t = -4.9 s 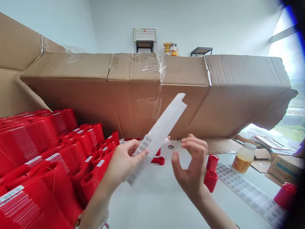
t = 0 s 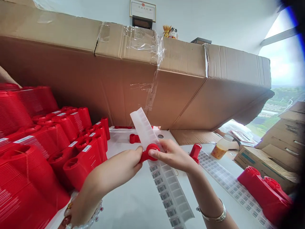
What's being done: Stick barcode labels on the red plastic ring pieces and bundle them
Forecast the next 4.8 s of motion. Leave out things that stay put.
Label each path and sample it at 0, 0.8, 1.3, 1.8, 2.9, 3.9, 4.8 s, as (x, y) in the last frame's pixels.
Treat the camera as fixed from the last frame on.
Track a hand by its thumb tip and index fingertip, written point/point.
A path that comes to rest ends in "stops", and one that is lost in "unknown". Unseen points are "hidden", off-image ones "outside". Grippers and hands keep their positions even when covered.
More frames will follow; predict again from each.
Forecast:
barcode label backing strip: (160, 167) (173, 138) (174, 146) (175, 151) (176, 151) (170, 152) (171, 154)
bunch of red plastic ring pieces: (147, 154) (152, 129) (153, 128) (153, 133) (153, 134) (150, 134) (149, 132)
barcode label: hidden hidden (158, 138) (150, 133) (152, 135) (149, 134) (151, 132)
barcode label: hidden hidden (158, 163) (147, 168) (148, 169) (123, 110) (125, 117)
right hand: (146, 152)/(155, 158) (170, 128)/(168, 139) (173, 124)/(169, 136) (173, 127)/(172, 144) (173, 127)/(169, 143) (168, 128)/(164, 139) (168, 128)/(160, 136)

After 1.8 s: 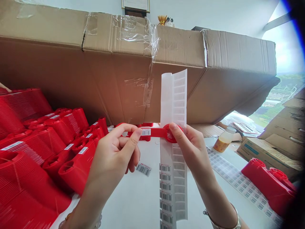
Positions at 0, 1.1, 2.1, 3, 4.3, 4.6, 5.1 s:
barcode label backing strip: (173, 149) (173, 150) (168, 151) (169, 152) (170, 138) (170, 136) (168, 136)
bunch of red plastic ring pieces: (149, 132) (149, 133) (145, 132) (145, 130) (156, 141) (156, 139) (155, 146)
barcode label: (146, 132) (148, 133) (145, 132) (147, 130) (173, 169) (170, 166) (170, 175)
barcode label: (143, 169) (144, 171) (114, 108) (118, 116) (128, 122) (122, 113) (150, 143)
left hand: (139, 129)/(140, 137) (141, 130)/(142, 138) (137, 128)/(118, 120) (126, 124)/(112, 118) (136, 132)/(124, 122) (130, 119)/(120, 115) (148, 141)/(146, 143)
right hand: (169, 124)/(170, 141) (170, 123)/(167, 141) (165, 125)/(161, 137) (165, 125)/(158, 134) (175, 145)/(164, 135) (174, 143)/(162, 130) (176, 148)/(165, 141)

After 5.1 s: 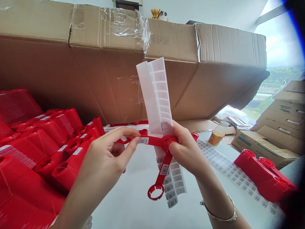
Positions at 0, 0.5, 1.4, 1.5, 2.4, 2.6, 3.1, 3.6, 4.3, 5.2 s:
barcode label backing strip: (162, 132) (161, 132) (160, 131) (160, 131) (164, 134) (166, 127) (167, 122) (167, 124) (179, 117) (174, 116)
bunch of red plastic ring pieces: (150, 142) (151, 143) (151, 143) (150, 143) (146, 140) (146, 135) (146, 135) (145, 135) (159, 124) (154, 130)
barcode label: (164, 170) (164, 170) (164, 171) (163, 171) (158, 171) (157, 165) hidden hidden hidden hidden
barcode label: (143, 141) (146, 142) (146, 142) (146, 142) (145, 139) (146, 133) (151, 135) hidden hidden hidden
left hand: (142, 138)/(140, 141) (143, 139)/(141, 139) (142, 139)/(141, 141) (142, 139)/(142, 141) (156, 136)/(125, 119) (131, 119)/(127, 123) (117, 122)/(121, 126) (123, 130)/(121, 122) (148, 143)/(146, 146) (147, 139)/(142, 147)
right hand: (170, 143)/(159, 137) (169, 144)/(156, 136) (169, 145)/(158, 138) (169, 146)/(157, 139) (165, 144)/(156, 136) (166, 140)/(157, 131) (164, 132)/(158, 122) (163, 132)/(159, 123) (175, 131)/(170, 120) (170, 134)/(167, 126)

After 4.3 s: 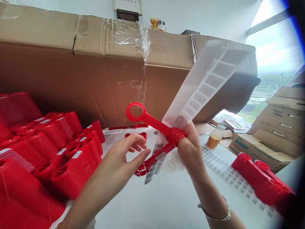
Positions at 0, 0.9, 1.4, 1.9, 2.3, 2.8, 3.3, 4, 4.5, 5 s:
barcode label backing strip: (177, 121) (173, 120) (166, 124) (166, 124) (166, 124) (165, 126) (164, 130) (158, 131) (161, 130) (165, 129)
bunch of red plastic ring pieces: (158, 127) (154, 133) (149, 142) (149, 143) (150, 142) (148, 140) (148, 141) (144, 142) (143, 142) (146, 144)
barcode label: hidden (150, 153) (134, 176) (133, 176) (132, 175) (134, 164) (98, 109) (94, 106) (115, 117) (134, 126)
left hand: (148, 146)/(146, 149) (147, 142)/(143, 150) (142, 139)/(144, 148) (143, 139)/(141, 149) (144, 139)/(142, 149) (142, 136)/(128, 148) (135, 134)/(116, 130) (139, 133)/(116, 120) (114, 127)/(123, 129) (114, 135)/(130, 134)
right hand: (173, 134)/(169, 124) (169, 138)/(166, 130) (167, 144)/(167, 139) (166, 143)/(168, 140) (165, 144)/(167, 140) (164, 144)/(165, 139) (163, 142)/(155, 128) (157, 143)/(148, 127) (159, 142)/(152, 125) (160, 139)/(154, 123)

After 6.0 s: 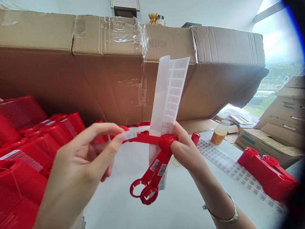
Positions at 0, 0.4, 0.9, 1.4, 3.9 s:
barcode label backing strip: (163, 124) (162, 124) (161, 124) (161, 124) (182, 113)
bunch of red plastic ring pieces: (152, 144) (152, 148) (151, 147) (151, 146) (162, 135)
barcode label: (136, 135) (142, 144) (142, 143) (143, 143) (163, 137)
right hand: (164, 142)/(152, 123) (165, 143)/(152, 129) (165, 144)/(156, 136) (163, 144)/(156, 136) (179, 129)/(175, 111)

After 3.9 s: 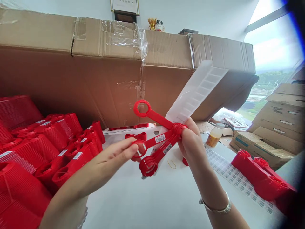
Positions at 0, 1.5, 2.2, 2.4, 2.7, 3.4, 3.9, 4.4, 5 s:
barcode label backing strip: (179, 116) (189, 114) (192, 114) (189, 114) (175, 125) (169, 129) (168, 125) stops
bunch of red plastic ring pieces: (160, 137) hidden (176, 124) (176, 126) (162, 137) (156, 142) (157, 145) stops
barcode label: hidden hidden (169, 163) (159, 156) (111, 120) (105, 118) (115, 131) (120, 127) (111, 127)
barcode label: hidden hidden (174, 168) (160, 163) (116, 116) (110, 116) (126, 134) hidden hidden
left hand: (138, 141)/(147, 150) (165, 148)/(159, 141) (177, 166)/(158, 136) (158, 147)/(143, 129) (135, 131)/(105, 111) (131, 133)/(100, 112) (119, 126)/(110, 112) (122, 132)/(122, 129) (136, 140)/(135, 147)

